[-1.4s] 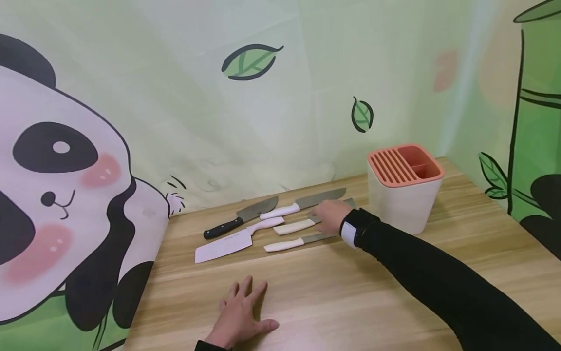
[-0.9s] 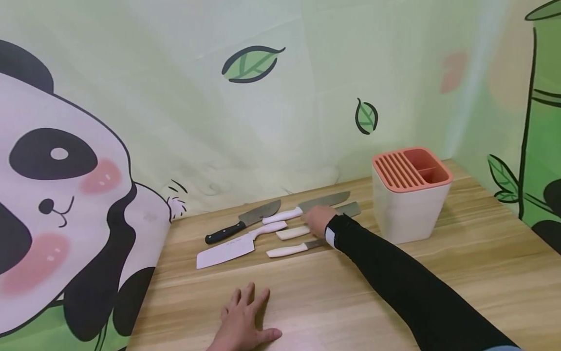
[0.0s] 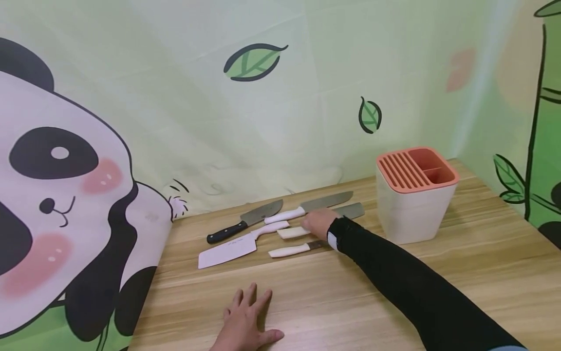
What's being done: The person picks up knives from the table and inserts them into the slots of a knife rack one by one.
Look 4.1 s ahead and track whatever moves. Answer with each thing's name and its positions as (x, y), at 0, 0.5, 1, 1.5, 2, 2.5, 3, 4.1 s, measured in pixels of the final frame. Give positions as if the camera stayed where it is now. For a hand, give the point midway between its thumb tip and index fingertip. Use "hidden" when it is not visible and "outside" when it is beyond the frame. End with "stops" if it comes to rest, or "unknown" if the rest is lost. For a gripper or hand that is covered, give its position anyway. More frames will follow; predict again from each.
cream-handled knife with broad square-tipped steel blade: (316, 225) (318, 224) (318, 220) (323, 201) (356, 181) (388, 171) (430, 109) (430, 101)
right hand: (308, 223) (304, 220) (304, 215) (315, 198) (340, 174) (371, 138) (425, 73) (424, 64)

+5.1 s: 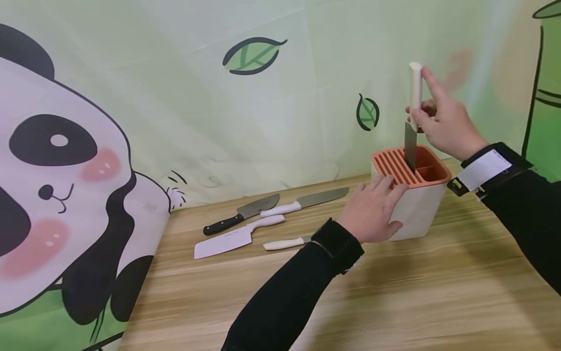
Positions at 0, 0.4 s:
cream-handled knife with broad square-tipped steel blade: (413, 131) (407, 146)
right hand: (403, 96) (393, 113)

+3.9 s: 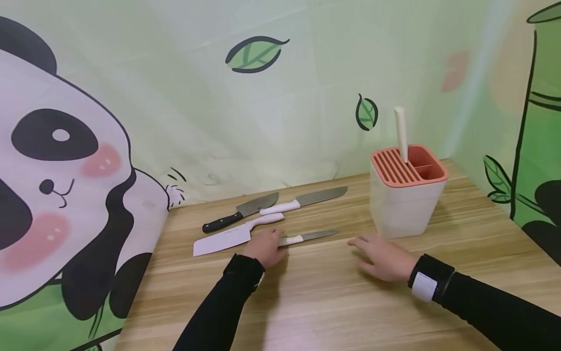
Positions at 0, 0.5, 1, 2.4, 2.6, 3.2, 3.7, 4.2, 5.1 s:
small cream-handled paring knife: (301, 238) (302, 238) (320, 246) (327, 265) (329, 265) (327, 264) (334, 227) (366, 175) (413, 107)
left hand: (282, 236) (279, 242) (295, 252) (293, 284) (286, 284) (281, 281) (282, 268) (306, 242) (368, 186)
right hand: (343, 247) (347, 254) (345, 254) (308, 268) (309, 269) (308, 267) (318, 213) (360, 152) (408, 80)

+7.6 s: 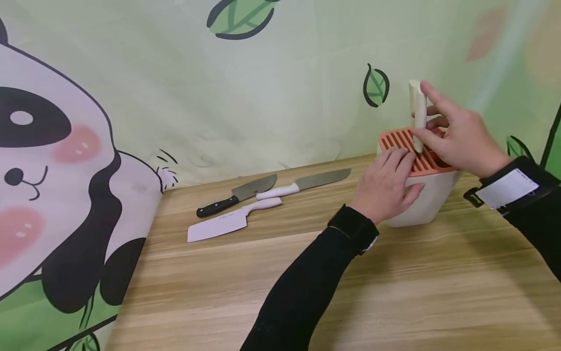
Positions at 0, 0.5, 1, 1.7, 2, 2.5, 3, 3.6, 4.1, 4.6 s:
left hand: (404, 169) (405, 169) (404, 169) (404, 169) (404, 169) (402, 168) (381, 176) (263, 195) (250, 207) (252, 213)
right hand: (405, 113) (407, 117) (413, 116) (400, 118) (411, 128) (405, 171) (401, 173) stops

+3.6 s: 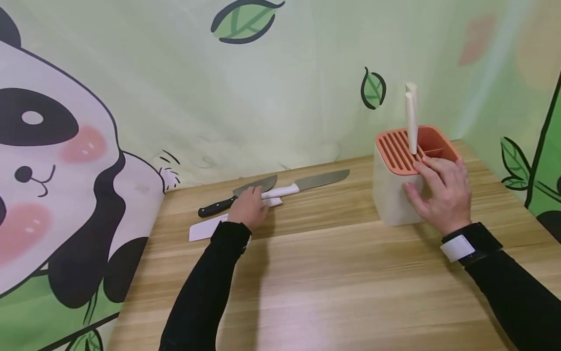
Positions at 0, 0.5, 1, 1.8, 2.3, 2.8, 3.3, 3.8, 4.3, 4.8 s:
all-white cleaver: (236, 219) (236, 219) (239, 221) (265, 233) (280, 245) (291, 258) (309, 255) (309, 255) (307, 253) (302, 246)
left hand: (264, 195) (251, 207) (253, 213) (278, 225) (283, 230) (289, 234) (296, 231) (297, 229) (295, 225) (289, 217)

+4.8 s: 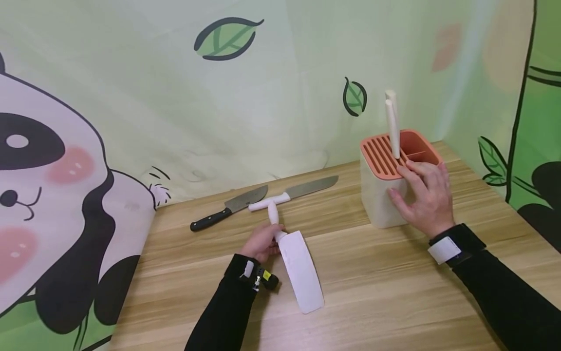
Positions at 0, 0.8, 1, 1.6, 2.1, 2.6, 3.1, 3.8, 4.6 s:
all-white cleaver: (294, 253) (292, 235) (290, 230) (284, 206) (287, 208) (299, 208) (332, 206) (358, 201) (405, 91)
left hand: (281, 225) (272, 219) (272, 212) (281, 198) (291, 202) (301, 201) (331, 199) (343, 195) (351, 185)
right hand: (382, 179) (382, 180) (382, 179) (382, 180) (382, 179) (375, 183) (331, 193) (345, 165) (398, 30)

